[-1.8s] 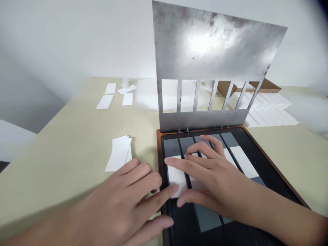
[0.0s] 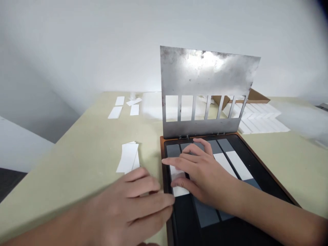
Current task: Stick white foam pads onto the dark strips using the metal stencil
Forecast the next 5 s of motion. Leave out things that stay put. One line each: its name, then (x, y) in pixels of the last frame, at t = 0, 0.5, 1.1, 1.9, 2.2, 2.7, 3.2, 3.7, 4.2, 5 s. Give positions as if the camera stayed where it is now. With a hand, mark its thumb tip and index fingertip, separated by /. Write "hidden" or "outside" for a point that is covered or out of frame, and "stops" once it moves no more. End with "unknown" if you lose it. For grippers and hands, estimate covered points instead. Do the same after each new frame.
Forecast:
left hand: (167, 242)/(175, 209) (180, 225)/(183, 186) (167, 199)/(181, 184) (167, 197)/(181, 182) (167, 197)/(181, 182) (171, 199)/(185, 182) (183, 182)/(183, 185) (191, 221)/(197, 185) (199, 222)/(198, 187) outside/(205, 191)
right hand: (172, 179)/(164, 164) (188, 171)/(167, 164) (179, 166)/(178, 161) (187, 170)/(180, 174) (186, 170)/(180, 174) (185, 180)/(199, 192) (207, 162)/(200, 167) (210, 162)/(198, 167) (207, 217)/(192, 169) (198, 175)/(192, 170)

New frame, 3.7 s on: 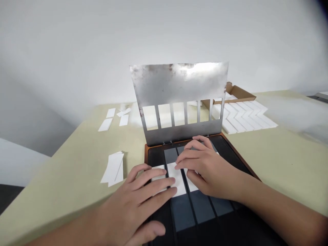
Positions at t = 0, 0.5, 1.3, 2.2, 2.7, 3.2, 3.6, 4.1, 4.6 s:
left hand: (161, 228)/(174, 192) (169, 228)/(175, 194) outside/(182, 197) (170, 227)/(175, 185) (167, 227)/(173, 188) outside/(182, 203) outside/(184, 197) outside/(177, 190) outside/(174, 198)
right hand: (188, 168)/(178, 173) (180, 223)/(172, 176) (176, 182)/(173, 176) (179, 209)/(166, 167) (178, 191)/(167, 169) (181, 179)/(167, 169) (180, 174)/(166, 168) (177, 207)/(166, 169) (177, 181)/(165, 169)

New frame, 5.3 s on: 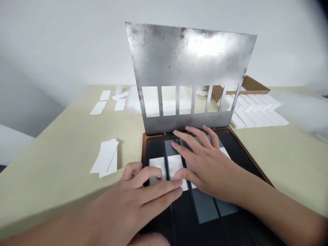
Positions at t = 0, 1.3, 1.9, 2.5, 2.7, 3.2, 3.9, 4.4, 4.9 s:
left hand: (163, 237)/(181, 188) (164, 210)/(181, 190) (191, 202)/(180, 195) (189, 197)/(196, 182) (192, 198)/(197, 183) (187, 192)/(193, 181) (191, 197)/(200, 183) (201, 222)/(198, 195) (201, 224)/(198, 193)
right hand: (176, 169)/(173, 145) (182, 169)/(180, 173) (211, 155)/(204, 156) (209, 158)/(198, 154) (212, 152)/(199, 150) (205, 199)/(193, 157) (202, 187)/(191, 157) (201, 186)/(190, 159) (201, 184)/(191, 160)

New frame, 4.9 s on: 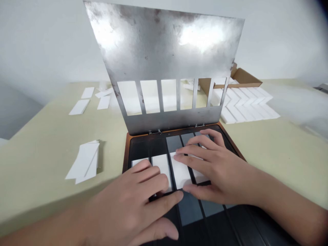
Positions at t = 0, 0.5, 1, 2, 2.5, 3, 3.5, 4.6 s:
right hand: (185, 186)/(176, 160) (186, 186)/(176, 160) (186, 187)/(177, 161) (186, 187)/(177, 161) (186, 187)/(178, 161) (186, 187)/(178, 161) (186, 186)/(179, 161) (187, 210)/(177, 161)

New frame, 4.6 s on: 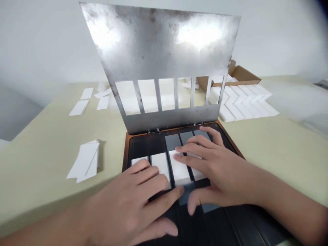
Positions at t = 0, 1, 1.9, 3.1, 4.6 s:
left hand: (179, 227)/(181, 191) (175, 245)/(182, 201) (175, 237)/(180, 185) (185, 227)/(187, 185) (179, 209)/(178, 176)
right hand: (186, 206)/(176, 159) (184, 183)/(175, 158) (183, 210)/(176, 159) (182, 179)/(173, 156) (179, 185)/(172, 154)

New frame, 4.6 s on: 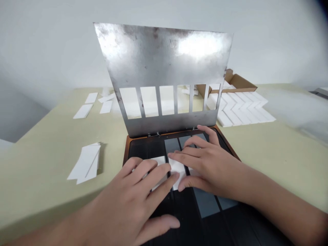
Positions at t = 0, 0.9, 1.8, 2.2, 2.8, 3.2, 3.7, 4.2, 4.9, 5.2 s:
left hand: (177, 213)/(177, 179) (182, 226)/(183, 183) (179, 222)/(180, 184) (178, 219)/(181, 185) (169, 201)/(179, 186) (169, 201)/(180, 186) (175, 204)/(184, 186) (188, 178)/(183, 178) (197, 194)/(198, 176) (195, 191)/(195, 177)
right hand: (177, 189)/(171, 158) (180, 165)/(173, 147) (188, 161)/(183, 168) (188, 163)/(183, 168) (189, 163)/(182, 169) (189, 164)/(181, 169) (195, 175)/(189, 183) (212, 139)/(203, 143) (206, 157)/(197, 147) (204, 202)/(191, 158)

